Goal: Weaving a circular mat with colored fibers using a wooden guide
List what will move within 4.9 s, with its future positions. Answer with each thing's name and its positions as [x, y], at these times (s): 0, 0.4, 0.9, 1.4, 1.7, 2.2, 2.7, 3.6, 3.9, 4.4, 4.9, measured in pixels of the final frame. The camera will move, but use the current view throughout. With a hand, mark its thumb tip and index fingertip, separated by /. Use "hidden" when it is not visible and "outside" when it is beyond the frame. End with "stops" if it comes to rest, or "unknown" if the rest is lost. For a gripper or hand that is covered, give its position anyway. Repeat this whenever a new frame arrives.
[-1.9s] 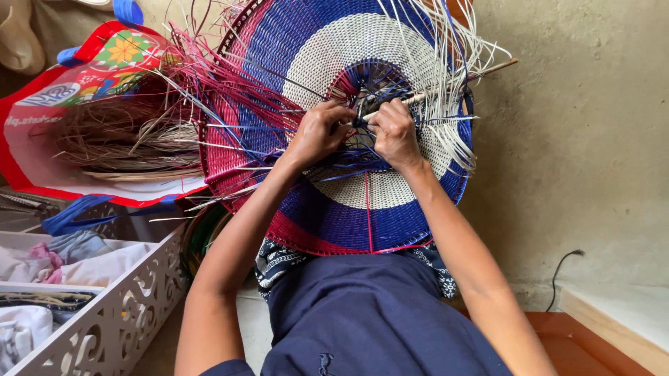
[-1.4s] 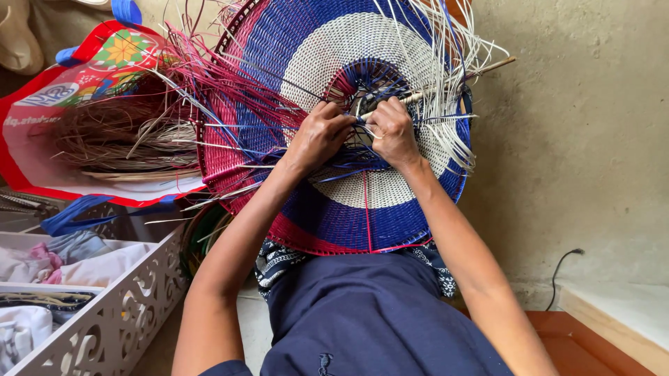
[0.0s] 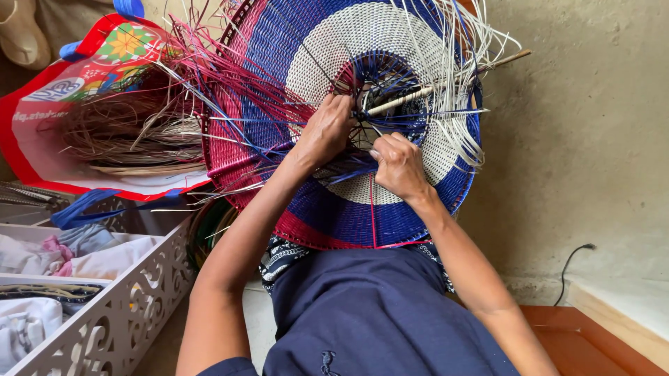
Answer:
round blue, white and red woven mat: [343, 109] [349, 104] [348, 99] [347, 101] [344, 100] [344, 104] [346, 111] [346, 124] [337, 117] [332, 111] [330, 110]
left hand: [353, 123]/[352, 111] [365, 125]/[357, 116] [359, 106]/[357, 106] [349, 101]/[349, 103] [351, 104]/[348, 104] [359, 104]/[357, 101] [353, 100]/[349, 105] [374, 107]/[358, 100] [367, 109]/[366, 105] [362, 106]/[365, 107] [354, 107]/[349, 105]
right hand: [372, 150]/[379, 157] [395, 114]/[393, 127] [420, 81]/[403, 91] [400, 105]/[399, 107] [396, 102]/[394, 102] [375, 88]/[374, 91] [377, 97]/[373, 103] [375, 93]/[374, 87] [392, 109]/[391, 108] [385, 112]/[383, 107] [373, 118]/[379, 120]

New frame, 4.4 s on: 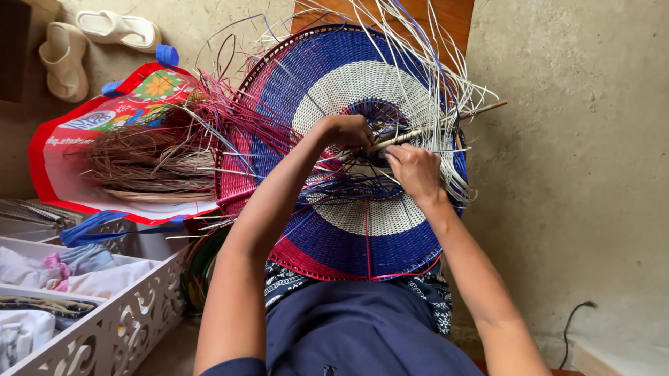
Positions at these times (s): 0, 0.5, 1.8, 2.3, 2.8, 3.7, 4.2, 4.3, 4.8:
left hand: [368, 149]/[370, 151] [361, 150]/[356, 148] [358, 155]/[356, 150] [344, 152]/[347, 148] [308, 133]/[303, 133] [347, 144]/[340, 143] [332, 130]/[308, 109] [355, 114]/[325, 85] [411, 152]/[399, 157]
right hand: [388, 156]/[387, 151] [378, 160]/[383, 162] [370, 157]/[369, 155] [357, 146]/[366, 140] [352, 154]/[358, 143] [369, 156]/[366, 143] [389, 147]/[388, 140] [422, 140]/[420, 133] [415, 169]/[417, 166]

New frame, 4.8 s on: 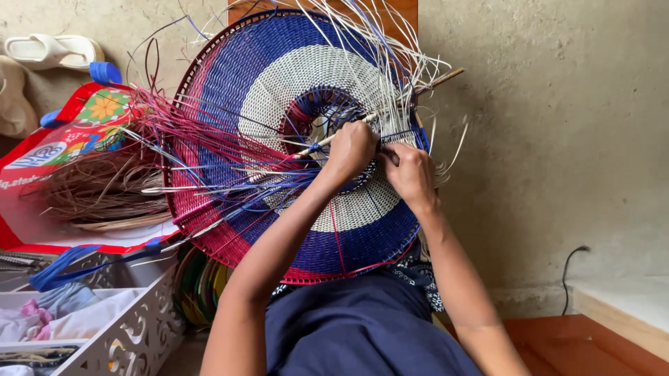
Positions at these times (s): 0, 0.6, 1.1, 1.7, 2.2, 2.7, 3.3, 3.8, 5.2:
bunch of white fiber strands: [397, 89] [394, 96] [394, 89] [398, 88] [401, 105] [399, 101] [396, 101] [400, 93] [398, 95]
left hand: [376, 137]/[365, 144] [370, 147]/[369, 155] [372, 148]/[367, 153] [375, 149]/[366, 156] stops
right hand: [380, 156]/[382, 152] [386, 148]/[382, 149] [377, 120]/[371, 124] [379, 138]/[384, 140] [385, 161]/[390, 161] [394, 159]/[392, 164] [400, 143]/[401, 148] [387, 133]/[380, 136] [380, 138]/[388, 142]

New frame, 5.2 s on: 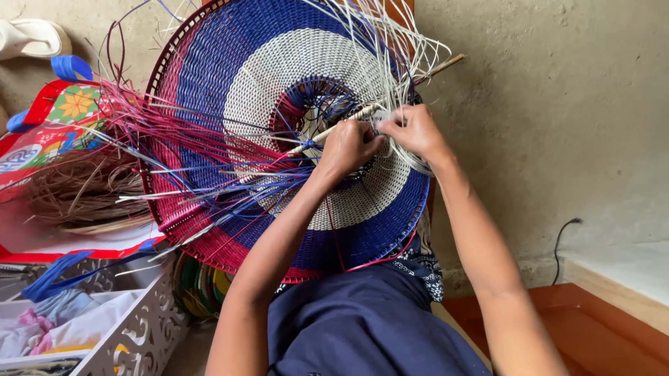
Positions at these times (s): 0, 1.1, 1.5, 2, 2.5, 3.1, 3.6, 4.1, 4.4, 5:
bunch of white fiber strands: [397, 81] [397, 84] [397, 74] [393, 84] [394, 72] [395, 74] [403, 74] [404, 73] [416, 73] [400, 69]
left hand: [378, 142]/[368, 147] [376, 139]/[367, 144] [378, 139]/[367, 146] [379, 136]/[368, 144] [381, 141]/[366, 145] [377, 138]/[366, 147] [381, 124]/[366, 117] [382, 128]/[379, 124] [387, 129]/[378, 124] [389, 129]/[381, 120]
right hand: [380, 129]/[389, 133] [391, 154]/[394, 158] [384, 115]/[381, 102] [372, 158]/[385, 161] [386, 114]/[403, 123] [385, 119]/[395, 124] [389, 128]/[389, 114] [390, 130]/[392, 114] [410, 125]/[417, 90] [396, 132]/[405, 119]

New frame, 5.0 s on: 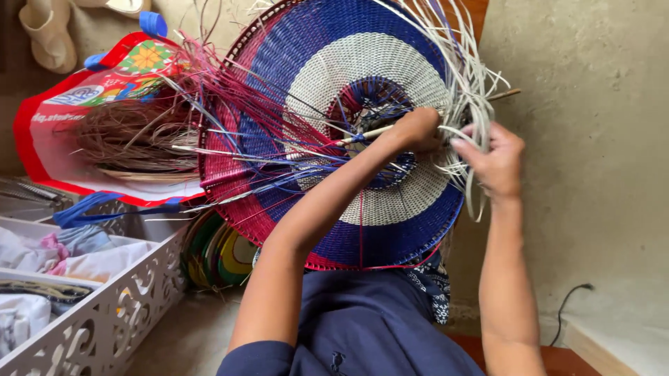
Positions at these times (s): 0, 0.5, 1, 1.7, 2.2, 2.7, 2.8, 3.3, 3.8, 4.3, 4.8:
bunch of white fiber strands: [470, 89] [474, 93] [451, 96] [455, 97] [467, 97] [471, 90] [472, 92] [466, 97] [471, 96] [457, 95] [464, 96]
left hand: [437, 145]/[430, 135] [437, 142]/[426, 137] [424, 148]/[416, 140] [429, 148]/[416, 147] [430, 137]/[418, 136] [433, 144]/[415, 137] [434, 140]/[422, 135] [431, 145]/[417, 139] [438, 139]/[424, 135] [431, 139]/[419, 135] [432, 133]/[419, 131]
right hand: [451, 146]/[462, 137] [470, 118]/[464, 131] [436, 168]/[445, 165] [448, 146]/[451, 144] [441, 138]/[451, 134] [458, 116]/[469, 131] [450, 115]/[461, 120] [437, 144]/[450, 148] [454, 132]/[461, 134] [435, 156]/[451, 156] [439, 136]/[447, 135]

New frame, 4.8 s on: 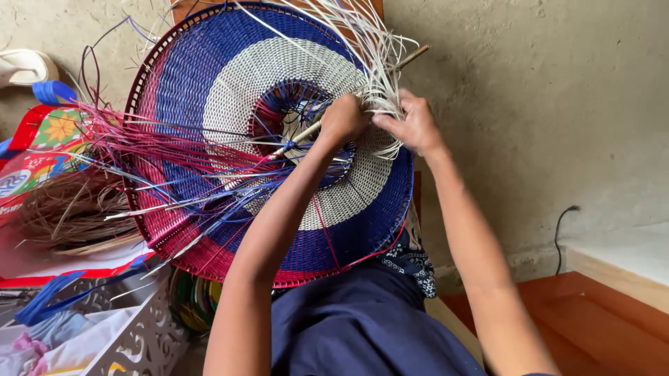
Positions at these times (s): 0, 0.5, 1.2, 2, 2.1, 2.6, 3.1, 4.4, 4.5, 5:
round blue, white and red woven mat: [270, 144] [267, 144] [251, 149] [250, 148] stops
bunch of white fiber strands: [383, 73] [378, 74] [370, 73] [378, 70] [379, 69] [379, 68] [380, 70] [376, 67] [372, 71] [368, 70]
right hand: [372, 121]/[380, 116] [370, 129]/[381, 124] [389, 141]/[402, 148] [376, 124]/[382, 117] [368, 125]/[375, 119] [387, 129]/[383, 116] [382, 122]/[389, 124] [382, 95]/[397, 100] [391, 118]/[404, 119] [373, 114]/[393, 108]

